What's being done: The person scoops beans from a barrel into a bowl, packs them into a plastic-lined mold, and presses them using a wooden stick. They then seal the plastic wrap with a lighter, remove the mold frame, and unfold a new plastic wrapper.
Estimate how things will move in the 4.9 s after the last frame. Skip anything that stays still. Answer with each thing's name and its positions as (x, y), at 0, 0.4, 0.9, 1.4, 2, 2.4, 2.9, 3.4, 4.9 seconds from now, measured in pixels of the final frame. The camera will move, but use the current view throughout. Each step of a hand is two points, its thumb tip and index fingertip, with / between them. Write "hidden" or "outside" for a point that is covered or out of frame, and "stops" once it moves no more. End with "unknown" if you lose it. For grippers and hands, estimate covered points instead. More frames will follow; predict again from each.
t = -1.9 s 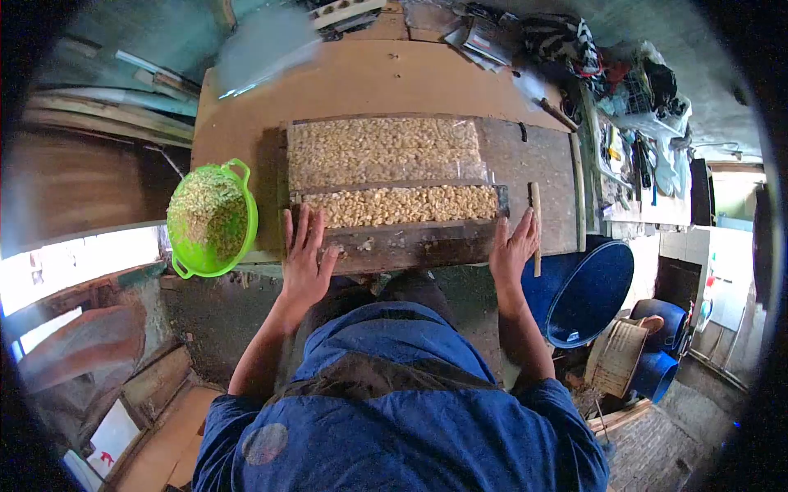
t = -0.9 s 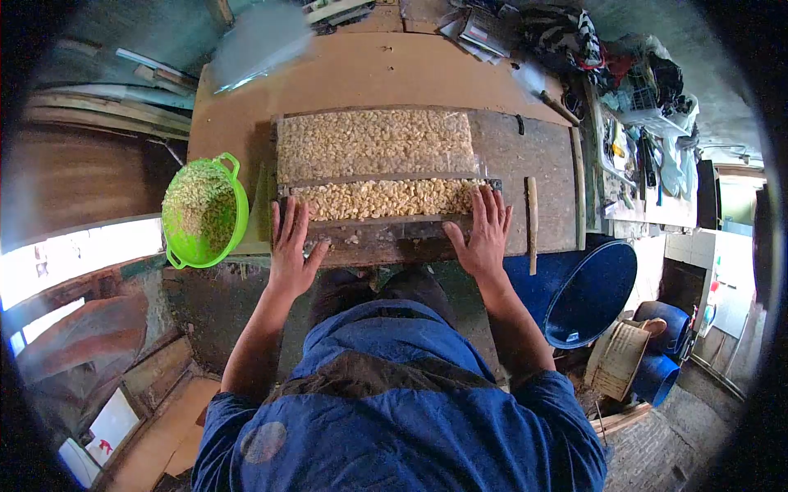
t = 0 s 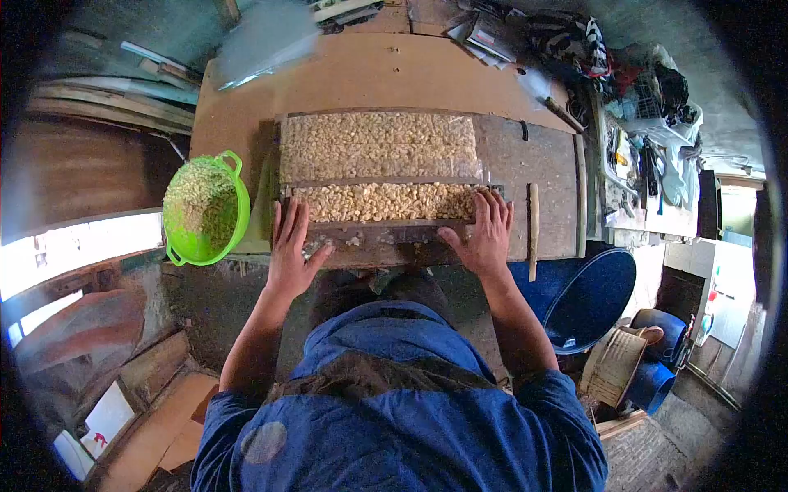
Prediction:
left hand: (328, 244)/(304, 202) (313, 240)/(302, 206) (296, 221)/(299, 205) (295, 206)/(296, 188) (294, 205)/(293, 183) (290, 206)/(285, 184) (381, 253)/(384, 211) (361, 253)/(348, 211) (322, 221)/(305, 183)
right hand: (441, 230)/(477, 190) (445, 243)/(472, 197) (487, 219)/(478, 198) (483, 201)/(487, 180) (418, 229)/(414, 205) (435, 206)/(432, 186) (422, 215)/(418, 194) (388, 233)/(391, 202) (328, 211)/(316, 198)

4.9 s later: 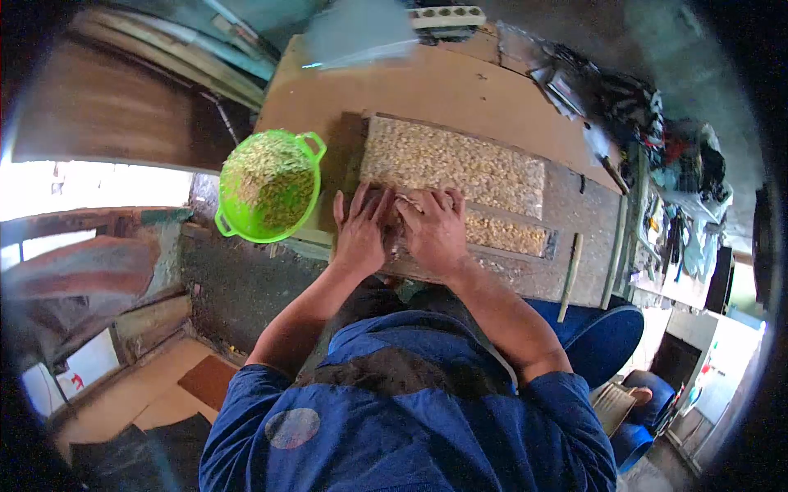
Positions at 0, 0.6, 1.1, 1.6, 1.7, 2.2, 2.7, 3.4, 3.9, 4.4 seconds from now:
left hand: (395, 228)/(389, 187) (445, 228)/(444, 190) (458, 232)/(466, 210) (458, 229)/(467, 213) (458, 229)/(466, 214) (442, 222)/(449, 210) (419, 229)/(432, 215) (440, 232)/(446, 206) (447, 255)/(456, 228) (468, 272)/(481, 240)
right hand: (410, 220)/(401, 205) (534, 267)/(551, 241) (530, 256)/(536, 231) (542, 239)/(557, 220) (537, 240)/(546, 222) (521, 242)/(524, 226) (510, 245)/(505, 226) (514, 253)/(505, 236) (510, 251)/(504, 234) (481, 293)/(483, 273)

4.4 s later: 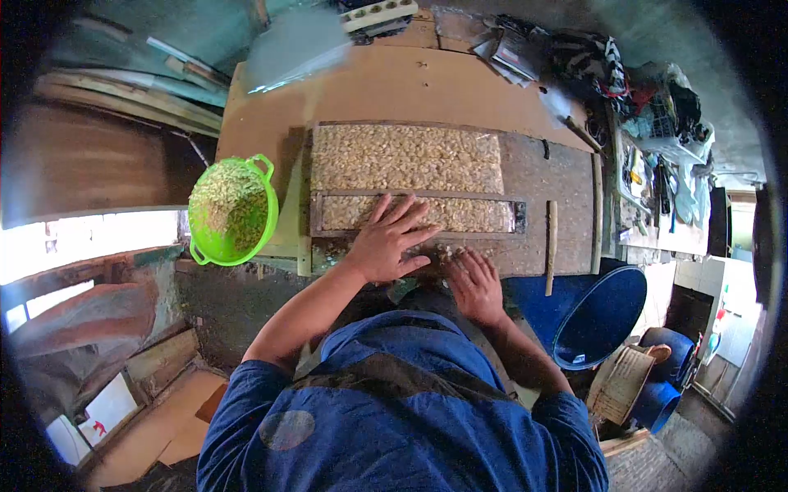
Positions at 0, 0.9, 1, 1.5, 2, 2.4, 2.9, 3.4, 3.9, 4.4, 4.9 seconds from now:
small thin black tool: (545, 149) (545, 149) (545, 149) (546, 148) (565, 143) (553, 170) (457, 230) (446, 225) (484, 247) (523, 253) (515, 231)
right hand: (452, 280)/(449, 259) (549, 200)/(559, 187) (554, 173)/(563, 165) (547, 154)/(552, 155) (567, 148)/(572, 144) (555, 180)/(559, 166) (464, 242)/(467, 233) (451, 233)/(453, 224) (487, 257)/(491, 249) (525, 267)/(530, 261) (517, 244)/(521, 236)

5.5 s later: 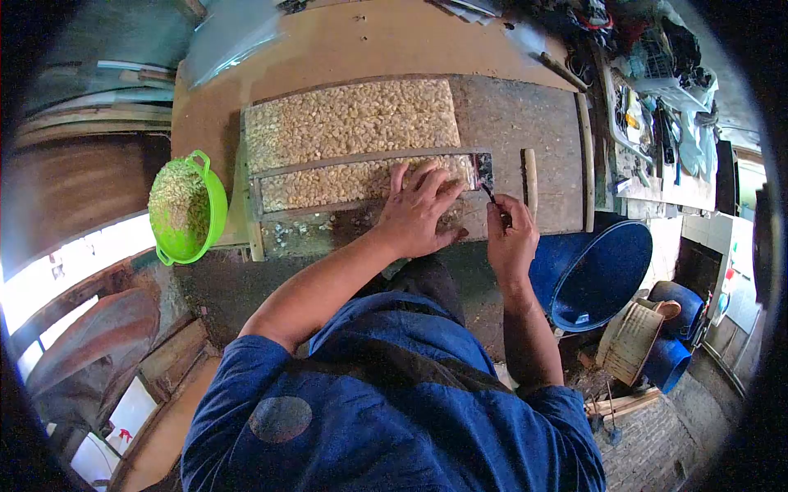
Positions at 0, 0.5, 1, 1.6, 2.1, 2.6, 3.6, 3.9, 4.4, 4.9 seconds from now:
small thin black tool: (489, 193) (448, 189) (420, 194) (412, 199) (330, 199) (315, 204) (263, 210) (261, 211) (242, 223) (240, 198)
left hand: (458, 233)/(458, 183) (430, 241)/(425, 198) (402, 244)/(398, 206) (366, 239)/(361, 198) (335, 246)/(334, 208) (310, 244)/(304, 210) (301, 247)/(295, 207) (284, 250)/(277, 210) stops
right hand: (495, 205)/(500, 198) (459, 200)/(462, 191) (436, 205)/(439, 196) (432, 207)/(435, 199) (361, 205)/(362, 196) (351, 206)/(353, 198) (306, 207)/(304, 200) (302, 208)/(304, 201) (282, 211)/(279, 204) (279, 192)/(279, 184)

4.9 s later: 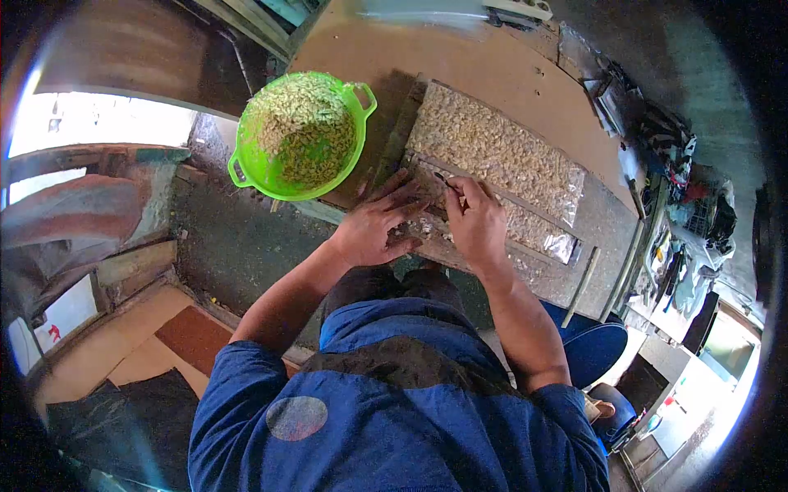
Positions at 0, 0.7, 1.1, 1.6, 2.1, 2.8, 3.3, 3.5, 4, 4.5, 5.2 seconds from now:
clear plastic wrap filled with beans: (505, 214) (490, 209) stops
small thin black tool: (443, 181) (539, 233) (574, 252) (588, 253) (621, 211) stops
left hand: (415, 243)/(428, 202) (431, 227)/(430, 185) (440, 232)/(440, 187) (452, 240)/(456, 196) (471, 272)/(478, 232) (436, 258)/(435, 229) (451, 252)/(448, 228) (441, 255)/(442, 235) (409, 268)/(404, 260) (405, 244)/(426, 245) (405, 252)/(428, 258)
right hand: (451, 190)/(454, 183) (540, 246)/(545, 240) (573, 264)/(578, 259) (586, 263)/(590, 259) (620, 216)/(620, 216) (622, 221)/(623, 219) (549, 277)/(553, 271) (499, 279)/(503, 270) (453, 251)/(456, 233) (449, 255)/(449, 239) (441, 283)/(435, 274)

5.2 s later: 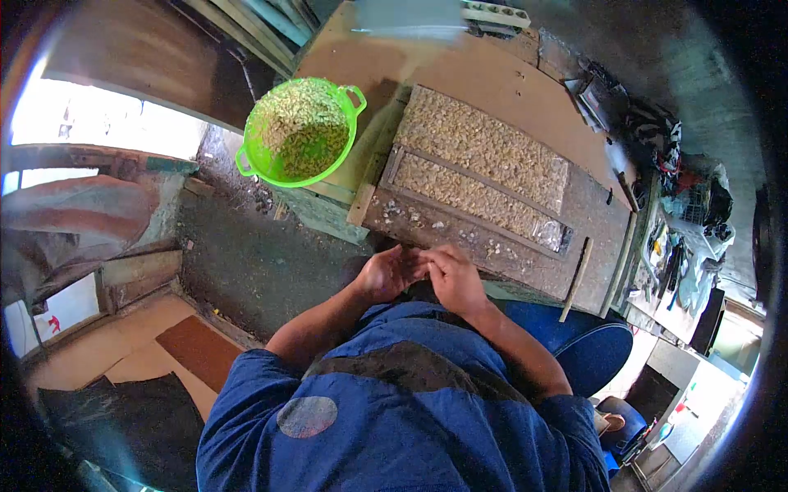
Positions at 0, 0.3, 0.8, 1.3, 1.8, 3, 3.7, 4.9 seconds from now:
wooden mold frame: (478, 199) (478, 199) (478, 199) (478, 199) (478, 199) (492, 207) (467, 238) (470, 231)
left hand: (397, 244)/(419, 249) (282, 178)/(313, 174) (314, 163)/(297, 137) (374, 225)/(377, 210) (373, 223)/(374, 208) (385, 195)/(372, 168) (373, 227)/(364, 205) (403, 167)/(390, 166)
right hand: (429, 267)/(423, 258) (483, 269)/(480, 261) (571, 287)/(582, 278) (499, 257)/(504, 244) (476, 307)/(472, 299) (577, 267)/(577, 258) (550, 286)/(551, 279) (556, 280)/(553, 274)

